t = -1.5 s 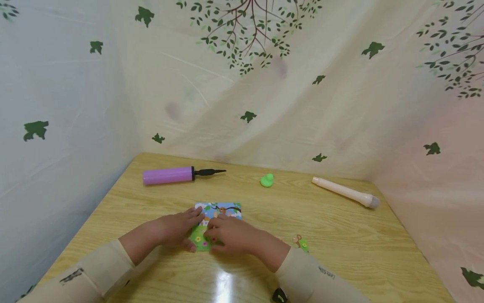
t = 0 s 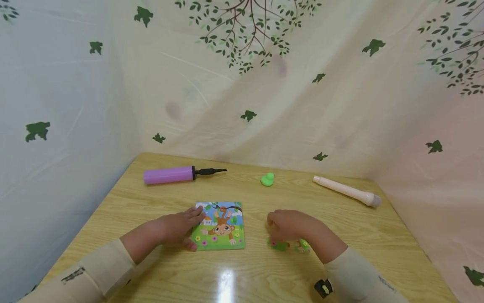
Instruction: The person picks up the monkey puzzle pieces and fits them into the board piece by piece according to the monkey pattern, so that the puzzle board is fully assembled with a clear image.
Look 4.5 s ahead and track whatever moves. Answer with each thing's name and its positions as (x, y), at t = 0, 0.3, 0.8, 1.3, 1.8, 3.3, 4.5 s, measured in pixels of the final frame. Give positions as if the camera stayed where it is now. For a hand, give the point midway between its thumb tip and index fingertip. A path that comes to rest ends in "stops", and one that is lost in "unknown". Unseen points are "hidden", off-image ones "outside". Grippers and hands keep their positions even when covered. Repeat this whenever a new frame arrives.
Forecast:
green grass puzzle piece: (281, 246) (272, 242) (261, 240) (240, 234) (219, 237) hidden (219, 241)
right hand: (270, 235) (274, 244) (263, 242) (238, 234) (217, 237) (215, 239) (294, 238)

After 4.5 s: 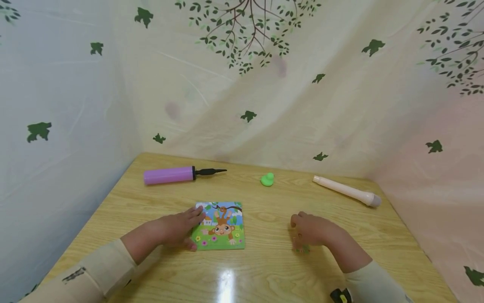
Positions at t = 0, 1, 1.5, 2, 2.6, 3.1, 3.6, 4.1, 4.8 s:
puzzle piece with monkey paw and yellow flower: (303, 247) (277, 236) (254, 236) (236, 234) (231, 235) (234, 237) stops
right hand: (294, 238) (278, 239) (253, 238) (235, 238) (231, 239) (231, 241) (237, 238) stops

